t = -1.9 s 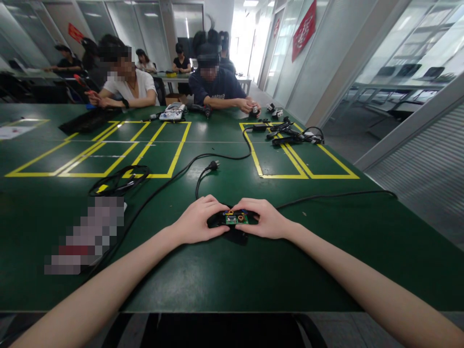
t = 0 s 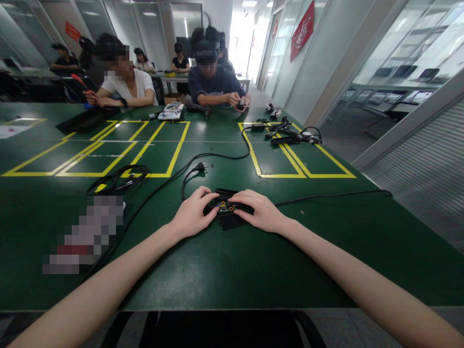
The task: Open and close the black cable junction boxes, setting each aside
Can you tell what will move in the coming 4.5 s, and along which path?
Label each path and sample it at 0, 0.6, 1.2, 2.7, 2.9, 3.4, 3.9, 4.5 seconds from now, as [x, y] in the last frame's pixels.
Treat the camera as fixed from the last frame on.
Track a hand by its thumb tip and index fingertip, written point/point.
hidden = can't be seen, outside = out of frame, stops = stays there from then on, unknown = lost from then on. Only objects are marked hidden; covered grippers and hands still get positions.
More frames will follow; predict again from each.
left hand: [216, 208]/[220, 198] [216, 203]/[219, 199] [225, 232]/[222, 211] [211, 210]/[213, 212] [211, 211]/[213, 212] [212, 211]/[211, 214] [213, 201]/[216, 196] [215, 202]/[217, 198]
right hand: [234, 211]/[226, 204] [238, 203]/[232, 197] [245, 212]/[243, 213] [241, 209]/[239, 209] [241, 209]/[239, 210] [241, 208]/[241, 214] [238, 201]/[235, 195] [238, 204]/[235, 199]

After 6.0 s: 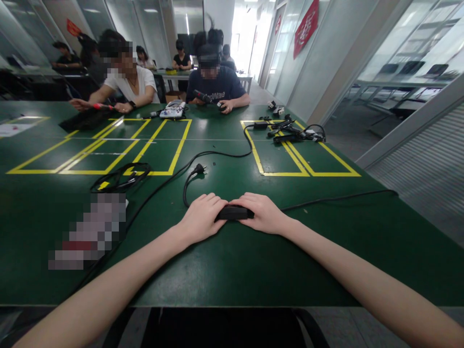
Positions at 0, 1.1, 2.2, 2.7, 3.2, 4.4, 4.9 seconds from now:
black junction box with power cable: [233, 213] [233, 213] [233, 211] [232, 212] [236, 209] [238, 207] [284, 183]
left hand: [226, 217]/[227, 210] [235, 222]/[227, 211] [231, 217]/[227, 212] [233, 225]/[234, 200] [229, 216]/[233, 199] [232, 214]/[237, 197] [227, 215]/[236, 205]
right hand: [236, 216]/[228, 208] [235, 219]/[232, 210] [238, 215]/[236, 208] [238, 208]/[238, 206] [236, 218]/[237, 204] [244, 211]/[245, 204] unknown

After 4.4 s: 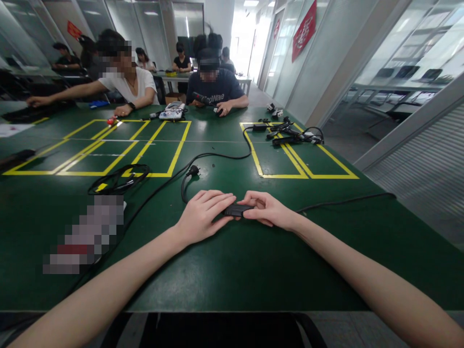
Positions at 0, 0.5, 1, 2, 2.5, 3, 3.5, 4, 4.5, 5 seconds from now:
black junction box with power cable: [238, 210] [282, 187] [313, 170] [322, 173] [323, 172] [318, 173] [241, 213] [235, 220] [232, 220] [230, 217]
left hand: [232, 217]/[237, 200] [227, 218]/[236, 207] [227, 221]/[234, 215] [227, 223]/[234, 217] [227, 224]/[232, 220] [227, 224]/[232, 220] [230, 222]/[235, 215] [229, 232]/[236, 201] [224, 219]/[229, 207] [220, 215]/[224, 214]

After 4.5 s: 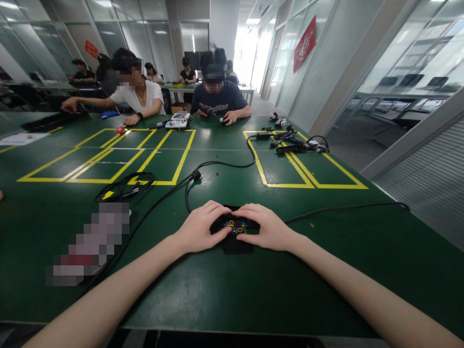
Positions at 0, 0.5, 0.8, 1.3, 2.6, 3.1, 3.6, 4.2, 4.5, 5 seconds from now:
black junction box with power cable: [236, 230] [233, 227] [232, 222] stops
left hand: [228, 230]/[232, 216] [223, 225]/[228, 223] [222, 220]/[227, 218] [222, 216]/[226, 215] [217, 231]/[217, 226] [215, 225]/[212, 231] [214, 211]/[212, 212] [219, 211]/[217, 212] [216, 211]/[216, 212] [212, 211]/[216, 213]
right hand: [237, 237]/[230, 217] [241, 232]/[232, 220] [237, 226]/[231, 214] [248, 216]/[247, 219] [248, 223]/[246, 224] [245, 231]/[246, 231] [243, 211]/[239, 204] stops

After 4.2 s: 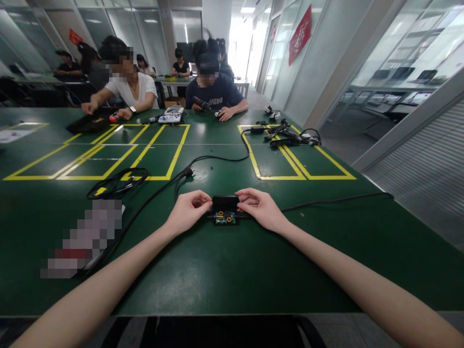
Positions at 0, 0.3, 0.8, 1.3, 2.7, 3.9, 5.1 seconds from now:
left hand: [213, 204]/[211, 205] [210, 204]/[210, 205] [206, 204]/[210, 206] [207, 204]/[210, 206] [224, 220]/[226, 212] [228, 221]/[220, 218] [221, 224]/[223, 217]
right hand: [236, 206]/[234, 197] [236, 206]/[233, 199] [235, 204]/[232, 200] [240, 200]/[232, 198] [231, 220]/[225, 212] [233, 224]/[224, 212] [234, 209]/[237, 213]

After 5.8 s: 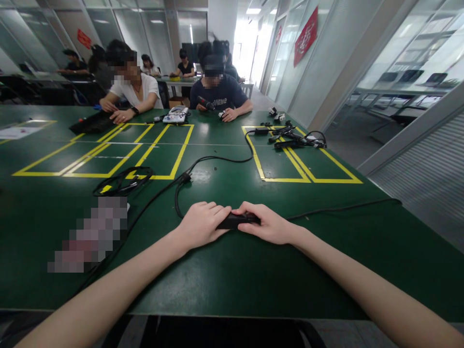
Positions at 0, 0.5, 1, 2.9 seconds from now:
black junction box with power cable: [236, 221] [244, 198] [324, 157] [317, 172]
left hand: [229, 226]/[230, 212] [227, 218]/[239, 201] [227, 229]/[236, 223] unknown
right hand: [237, 229]/[235, 220] [249, 198]/[251, 199] [320, 159]/[330, 165] [317, 176]/[319, 172]

